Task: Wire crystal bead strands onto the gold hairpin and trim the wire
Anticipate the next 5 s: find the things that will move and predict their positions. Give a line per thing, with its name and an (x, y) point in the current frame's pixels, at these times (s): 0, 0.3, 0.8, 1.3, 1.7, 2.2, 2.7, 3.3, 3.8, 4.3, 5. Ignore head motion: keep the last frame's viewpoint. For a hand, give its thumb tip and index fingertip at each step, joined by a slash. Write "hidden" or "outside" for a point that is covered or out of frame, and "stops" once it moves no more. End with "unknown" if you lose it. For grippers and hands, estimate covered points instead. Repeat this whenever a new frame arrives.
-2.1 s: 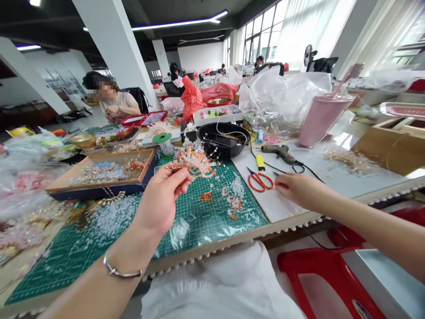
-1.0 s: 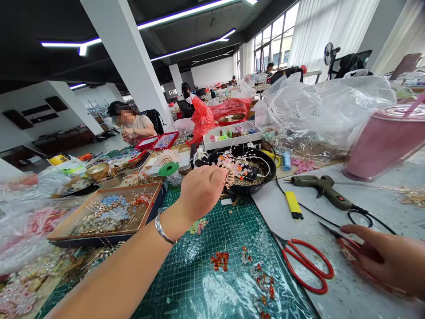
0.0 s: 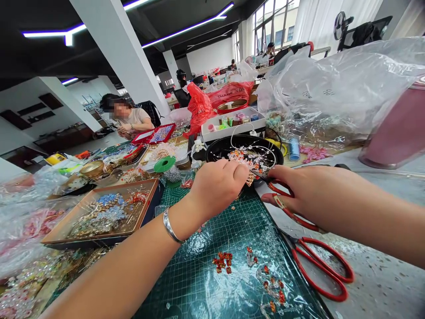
red-handled pliers: (284, 194) (281, 191) (273, 183) (276, 190) (279, 197) (282, 197) (280, 199) (283, 200) stops
left hand: (240, 173)/(239, 174) (240, 171)/(239, 174) (235, 172)/(236, 173) (235, 175)/(236, 176) (234, 178)/(236, 179) (236, 178)/(238, 179) (236, 181)/(237, 182) (234, 179)/(235, 179) (237, 181)/(239, 182) stops

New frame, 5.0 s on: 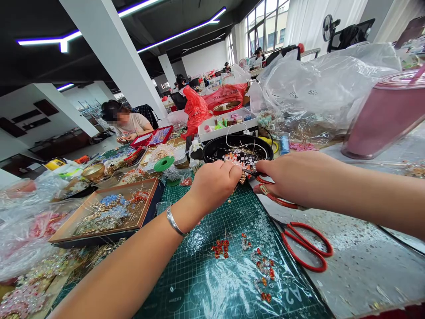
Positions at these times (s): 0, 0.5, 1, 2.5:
gold hairpin with crystal beads: (242, 164) (233, 157) (232, 158) hidden
red-handled pliers: (268, 186) (255, 172) (255, 172) (371, 257)
left hand: (231, 174)/(233, 175) (222, 161)/(227, 164) (220, 162)/(225, 162) unknown
right hand: (259, 184)/(269, 180) (251, 170)/(255, 165) (251, 168)/(254, 165) outside

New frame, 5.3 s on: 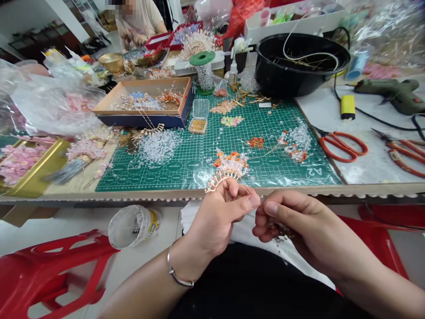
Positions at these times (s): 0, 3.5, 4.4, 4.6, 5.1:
gold hairpin with crystal beads: (228, 171) (262, 210) (239, 197) (242, 201) (240, 196)
orange and clear crystal bead strand: (282, 230) hidden (259, 268) (249, 271) (245, 248)
left hand: (259, 200)/(233, 198) (251, 224)/(260, 212) (231, 206)/(236, 203) (236, 211)/(240, 208) (230, 207)/(234, 202)
right hand: (263, 203)/(263, 220) (289, 230)/(282, 229) (318, 302)/(260, 274) (256, 262)/(267, 315) (256, 243)/(262, 294)

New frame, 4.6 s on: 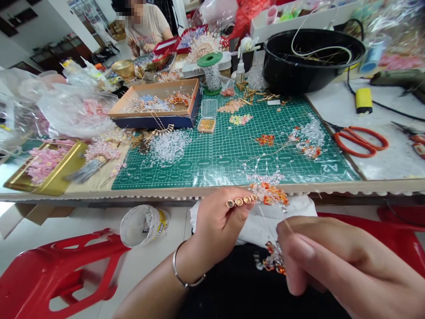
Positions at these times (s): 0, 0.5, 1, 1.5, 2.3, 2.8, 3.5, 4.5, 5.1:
orange and clear crystal bead strand: (272, 259) (265, 239) (263, 238) (263, 238) (263, 238) (264, 235) (266, 233) hidden hidden
left hand: (253, 205)/(256, 202) (246, 201)/(249, 196) (245, 202)/(249, 196) (244, 202)/(248, 198) (245, 203)/(248, 198) (245, 203)/(248, 198) (245, 202)/(248, 198) (249, 213)/(249, 195) unknown
right hand: (280, 248)/(293, 303) (277, 233)/(285, 283) (291, 244)/(276, 273) unknown

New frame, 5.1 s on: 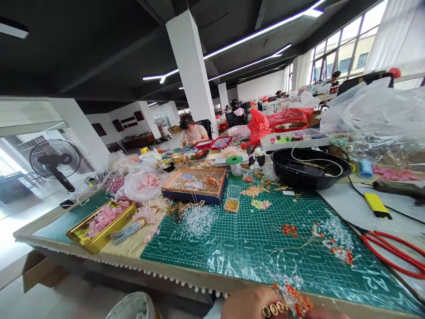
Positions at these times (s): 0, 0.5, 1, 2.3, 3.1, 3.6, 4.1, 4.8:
gold hairpin with crystal beads: (289, 297) (287, 294) (283, 291) (276, 289) outside outside outside outside

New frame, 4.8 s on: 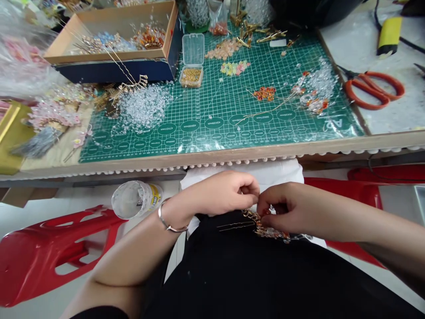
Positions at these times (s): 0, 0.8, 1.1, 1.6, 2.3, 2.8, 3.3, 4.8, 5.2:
gold hairpin with crystal beads: (264, 225) (267, 189) (266, 193) (269, 196) (277, 180) (273, 174) (249, 133) (246, 135) (257, 144)
left hand: (255, 201)/(256, 204) (251, 189)/(252, 196) (259, 188)/(251, 198) (238, 179)/(241, 189) (269, 190)/(268, 189) (262, 176)/(264, 184) (242, 140)/(240, 152) (230, 158)/(246, 143) (235, 170)/(253, 150)
right hand: (265, 222)/(265, 227) (268, 184)/(268, 189) (264, 185)/(263, 191) (272, 192)/(268, 195) (300, 184)/(281, 168) (286, 162)/(284, 159) unknown

